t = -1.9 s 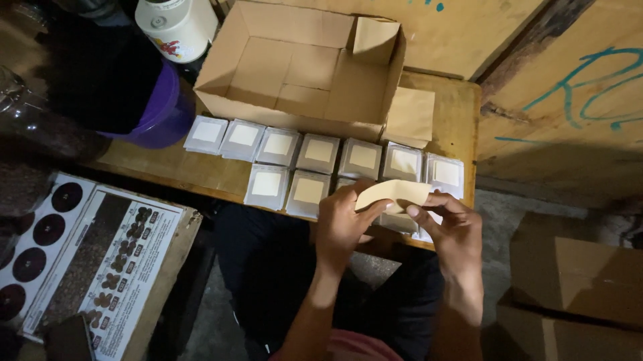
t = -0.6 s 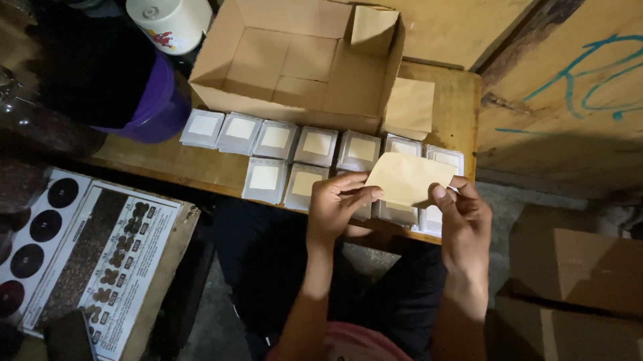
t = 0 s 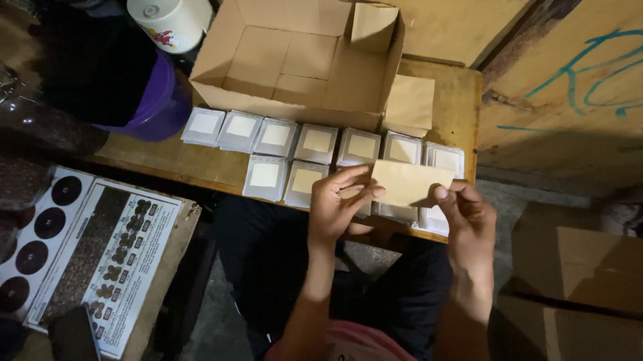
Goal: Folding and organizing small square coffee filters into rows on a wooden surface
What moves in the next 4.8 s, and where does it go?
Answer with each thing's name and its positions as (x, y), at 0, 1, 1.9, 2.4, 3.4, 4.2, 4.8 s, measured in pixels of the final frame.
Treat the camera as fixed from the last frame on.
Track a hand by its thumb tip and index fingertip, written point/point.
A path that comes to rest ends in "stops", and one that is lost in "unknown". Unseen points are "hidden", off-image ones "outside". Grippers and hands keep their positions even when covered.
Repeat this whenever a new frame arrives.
brown paper pouch: (412, 185) (389, 167) (374, 166) (373, 167) (384, 168) (388, 174) (393, 177)
white square coffee filter: (433, 219) (433, 219) (445, 207) (452, 201) (431, 199) (413, 190) (408, 187)
left hand: (388, 193)/(378, 169) (404, 171)/(364, 137) (382, 165)/(351, 139) (375, 158)/(352, 146) (397, 167)/(354, 146) (400, 168)/(362, 155) (376, 168)/(370, 165)
right hand: (437, 188)/(429, 186) (424, 208)/(424, 192) (440, 219)/(470, 211) (447, 208)/(467, 202) (425, 202)/(432, 194) (416, 192)/(427, 186) (403, 201)/(432, 188)

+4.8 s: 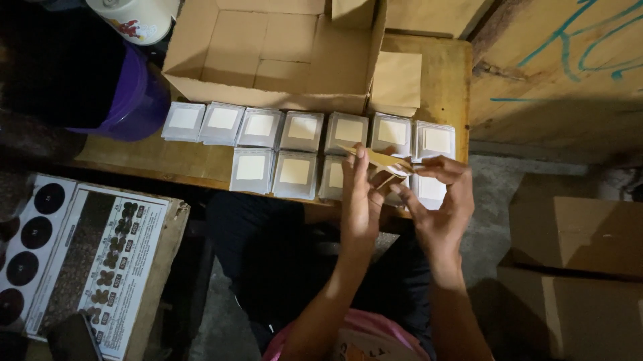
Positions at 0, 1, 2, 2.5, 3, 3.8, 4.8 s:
brown paper pouch: (380, 160) (397, 177) (387, 174) (391, 138) (389, 64) outside outside
left hand: (361, 152)/(357, 148) (391, 164)/(385, 159) (374, 146)/(371, 138) (375, 107)/(375, 97) (363, 39)/(362, 26) outside (333, 2)/outside
right hand: (392, 185)/(421, 170) (423, 165)/(435, 158) (416, 156)/(428, 144) (409, 113)/(409, 117) (425, 49)/(429, 31) outside outside

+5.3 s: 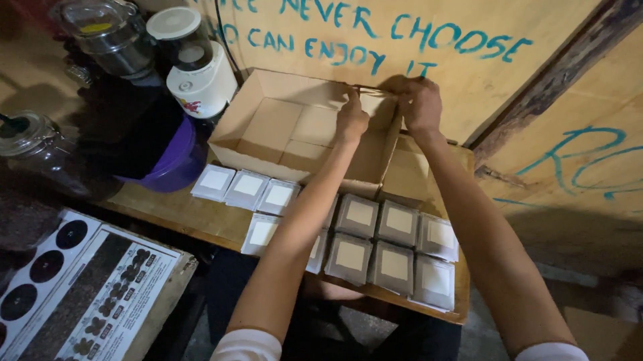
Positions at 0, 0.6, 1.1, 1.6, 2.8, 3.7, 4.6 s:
brown paper pouch: (378, 105) (371, 139) stops
brown paper pouch: (407, 173) (407, 173) (415, 181) (437, 246) (379, 271) (380, 304) (373, 276)
left hand: (360, 112)/(349, 91) (356, 117)/(345, 98) (371, 161)/(365, 142) (398, 231)/(395, 226) (357, 244)/(361, 259) (368, 275)/(349, 225) (360, 260)/(359, 254)
right hand: (395, 93)/(393, 91) (430, 154)/(439, 147) (431, 180)/(445, 169) (428, 237)/(439, 215) (416, 252)/(417, 266) (419, 265)/(424, 277) (410, 263)/(428, 243)

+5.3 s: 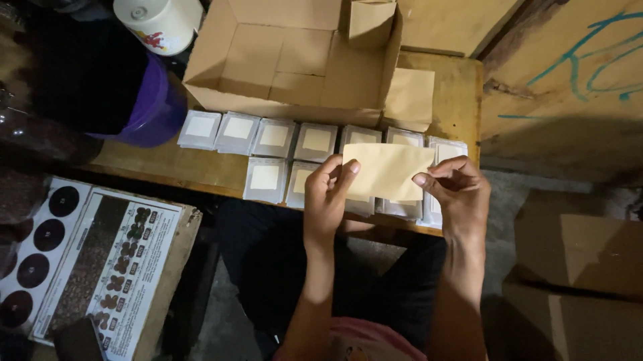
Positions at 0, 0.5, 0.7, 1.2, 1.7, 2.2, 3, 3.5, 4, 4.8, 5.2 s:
brown paper pouch: (388, 171) (388, 166) (387, 165) (388, 166) (394, 165) (392, 170) (396, 169) (387, 179) (401, 160) (388, 153) (383, 150)
left hand: (354, 164)/(357, 174) (360, 161)/(360, 160) (359, 162)/(359, 159) (369, 166)/(363, 156) (373, 165)/(367, 153) (384, 174)/(374, 165) (367, 164)/(367, 161) (355, 164)/(360, 161) (367, 173)/(371, 165) (352, 168)/(356, 166) (342, 161)/(347, 162)
right hand: (413, 175)/(435, 171) (412, 171)/(430, 159) (413, 167)/(424, 162) (413, 166)/(423, 167) (413, 170)/(422, 168) (418, 173)/(419, 176) (431, 168)/(421, 177) (418, 179)/(414, 186) (434, 159)/(427, 164) (426, 154)/(421, 160) (412, 169)/(412, 158)

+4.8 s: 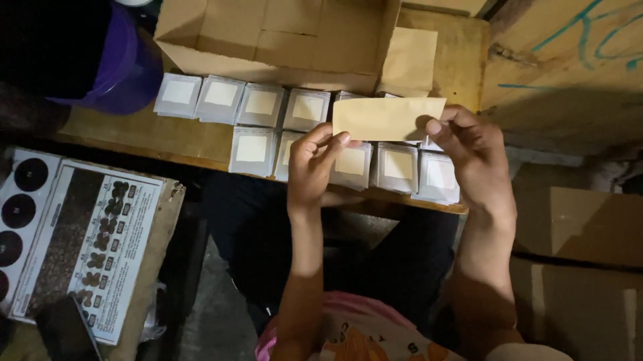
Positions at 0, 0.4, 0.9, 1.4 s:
brown paper pouch: (388, 119) (382, 116) (371, 138) (383, 122)
left hand: (347, 137)/(352, 134) (337, 129)/(342, 130) (327, 124)/(334, 124) (344, 123)/(346, 117)
right hand: (431, 121)/(425, 128) (415, 138)/(415, 125) (407, 166)/(399, 142) (410, 179)/(403, 140)

